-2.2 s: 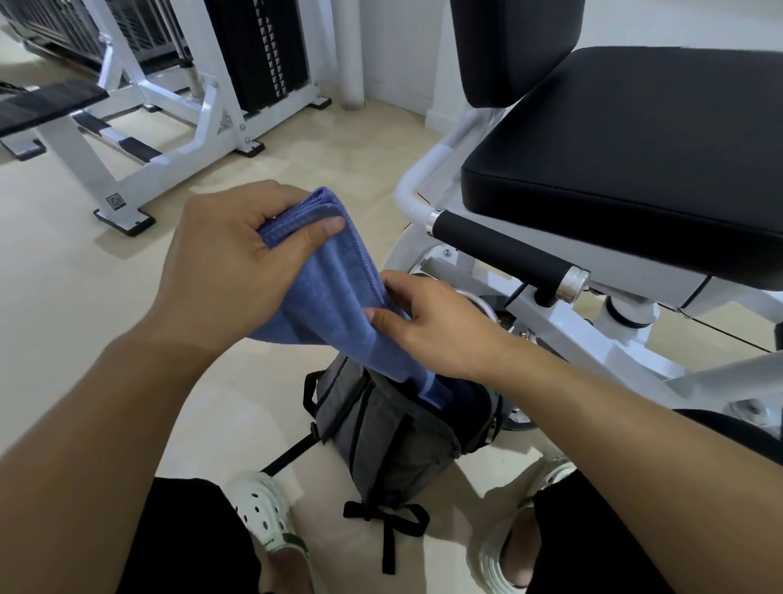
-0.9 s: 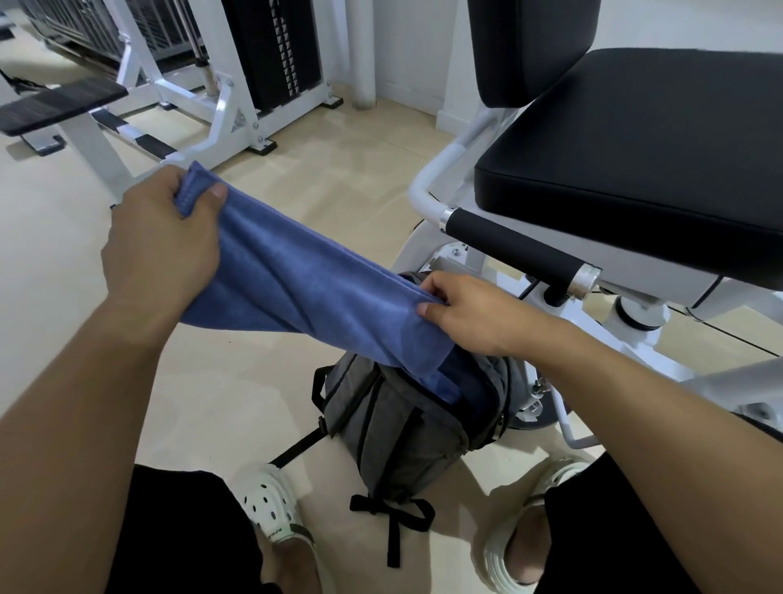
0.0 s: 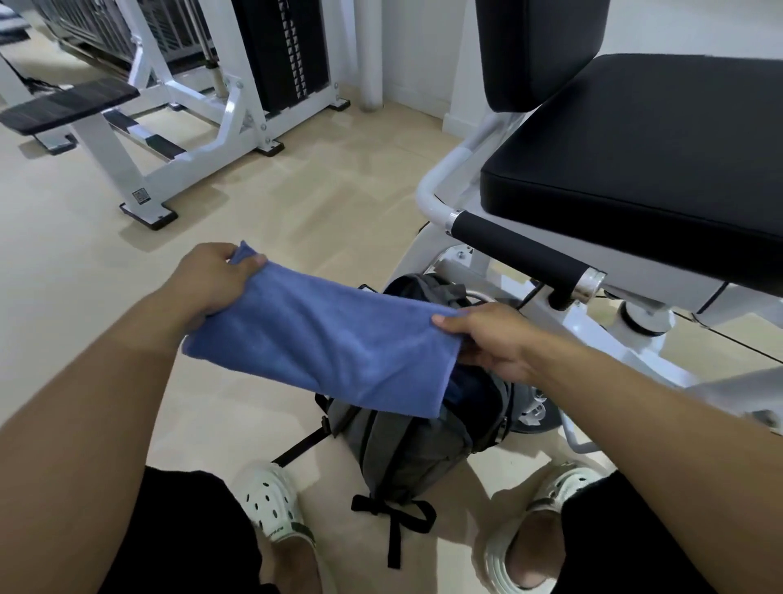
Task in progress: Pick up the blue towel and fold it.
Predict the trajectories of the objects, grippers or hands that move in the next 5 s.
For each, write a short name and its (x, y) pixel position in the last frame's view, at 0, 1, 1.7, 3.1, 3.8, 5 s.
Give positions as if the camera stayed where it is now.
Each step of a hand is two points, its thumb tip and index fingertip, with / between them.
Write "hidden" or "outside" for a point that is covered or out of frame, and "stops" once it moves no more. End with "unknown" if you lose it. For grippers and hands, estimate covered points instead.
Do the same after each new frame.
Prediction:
blue towel: (333, 340) (398, 354) (392, 377) (390, 353) (378, 313) (390, 324)
left hand: (264, 254)/(255, 279) (390, 277)/(377, 292) (388, 263)/(395, 303) (379, 363)/(398, 314) (336, 307)/(368, 295) (373, 308)/(377, 252)
right hand: (434, 325)/(431, 328) (402, 277)/(397, 302) (367, 319)/(364, 298) (421, 338)/(424, 308) (396, 360)/(385, 284) (421, 349)/(403, 305)

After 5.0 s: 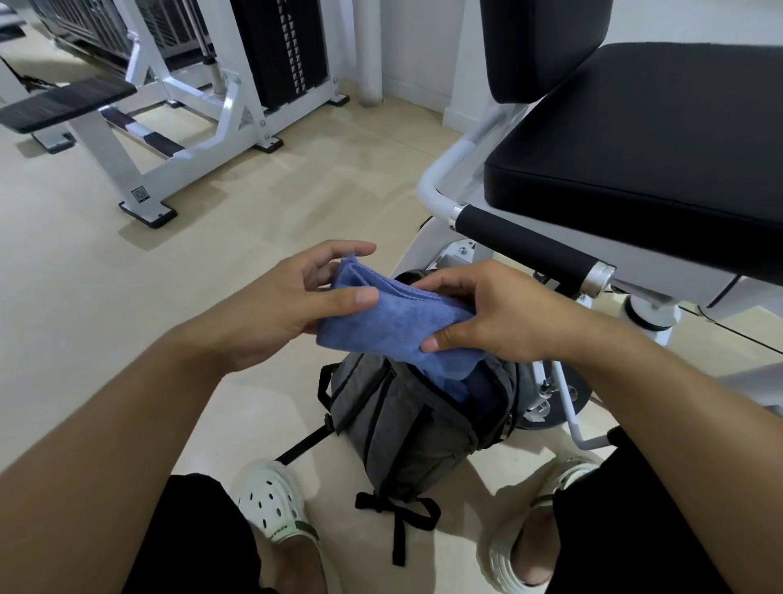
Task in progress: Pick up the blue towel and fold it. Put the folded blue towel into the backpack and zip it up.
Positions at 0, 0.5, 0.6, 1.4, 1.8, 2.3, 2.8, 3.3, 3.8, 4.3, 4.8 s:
blue towel: (394, 321) (397, 333) (397, 334) (408, 339) (415, 347) (421, 357) (451, 316) (444, 326) (425, 347) (443, 358) hidden
gray backpack: (410, 410) (410, 410) (410, 410) (410, 410) (410, 410) (410, 410) (410, 410) (410, 410) (416, 385) (416, 392) (422, 392)
left hand: (377, 305)/(380, 247) (361, 316)/(386, 284) (372, 317)/(386, 295) (382, 338)/(394, 298) (405, 306)/(406, 295) (398, 282)/(411, 268) (398, 328)/(389, 285) (397, 366)/(392, 336) (401, 366)/(394, 338) (441, 374)/(397, 305) (456, 397)/(429, 310)
right hand: (426, 347)/(407, 302) (432, 353)/(401, 274) (430, 355)/(401, 280) (454, 365)/(409, 309) (422, 357)/(397, 308) (427, 331)/(395, 297) (467, 302)/(457, 275) (456, 321)/(463, 320) (441, 340)/(443, 341) (470, 349)/(478, 300) (448, 355)/(431, 316)

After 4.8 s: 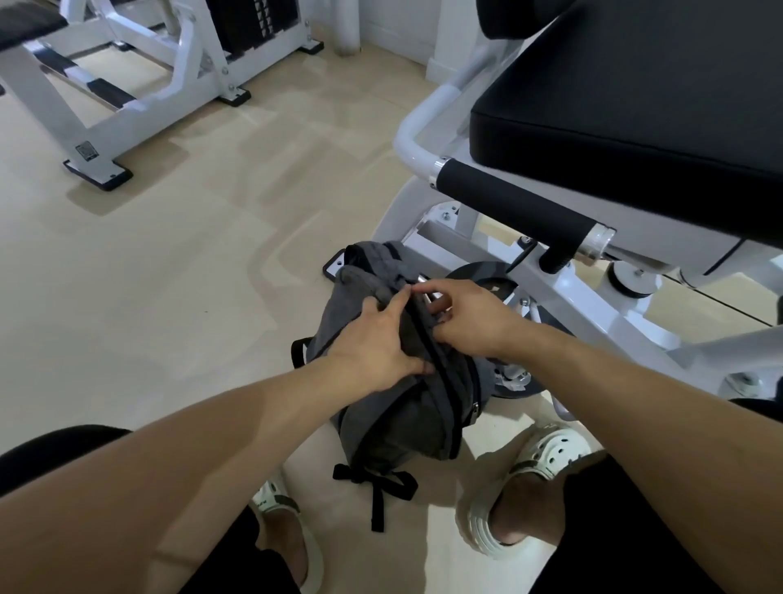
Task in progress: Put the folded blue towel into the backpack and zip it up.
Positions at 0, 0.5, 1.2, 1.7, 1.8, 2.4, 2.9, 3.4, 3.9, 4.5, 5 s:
gray backpack: (398, 374) (390, 368) (344, 360) (337, 358) (339, 358) (342, 360) (361, 369) (362, 368) (365, 367) (379, 377) (391, 396)
left hand: (437, 372)/(409, 280) (366, 317)/(372, 303) (306, 284)/(315, 271) (318, 282)/(333, 275) (319, 282)/(335, 277) (338, 301)/(353, 281) (395, 349)/(399, 315) (418, 334)/(415, 344) (387, 298)/(384, 309) (368, 276)/(370, 289) (338, 272)/(340, 279)
right hand: (429, 328)/(410, 286) (417, 310)/(414, 268) (370, 425)/(377, 415) (379, 418)/(372, 420) (377, 418)/(372, 420) (402, 402)/(398, 413) (405, 325)/(406, 353) (423, 323)/(426, 356) (410, 342)/(412, 338) (399, 320)/(407, 319) (437, 387)/(450, 364)

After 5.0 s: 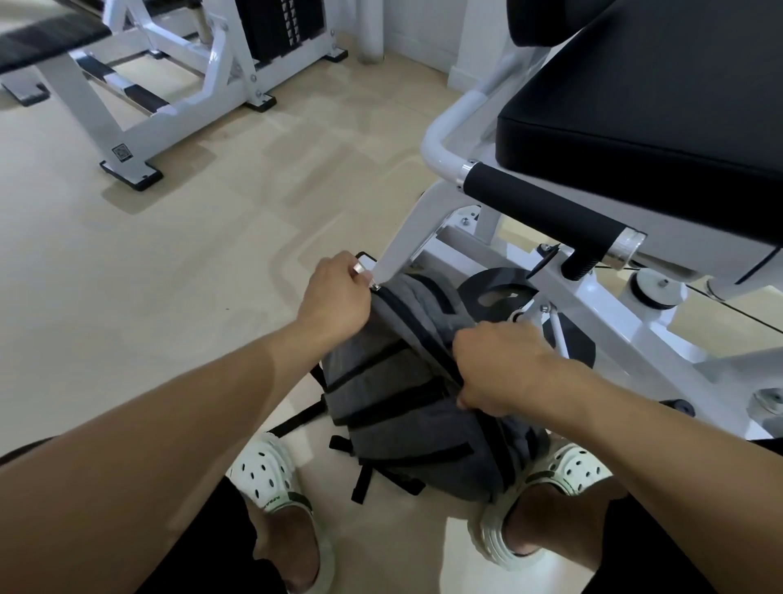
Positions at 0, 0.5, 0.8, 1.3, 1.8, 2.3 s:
gray backpack: (418, 389) (445, 420) (443, 424) (421, 366) (406, 359) (373, 340)
left hand: (361, 271)/(363, 279) (409, 304)/(410, 316) (381, 312)/(378, 325) (386, 274)/(372, 274) (407, 286)/(386, 293) (345, 258)/(340, 265)
right hand: (457, 387)/(470, 365) (466, 357)/(484, 358) (472, 378)/(483, 382) (438, 350)/(426, 317) (450, 354)/(440, 335) (417, 319)/(400, 300)

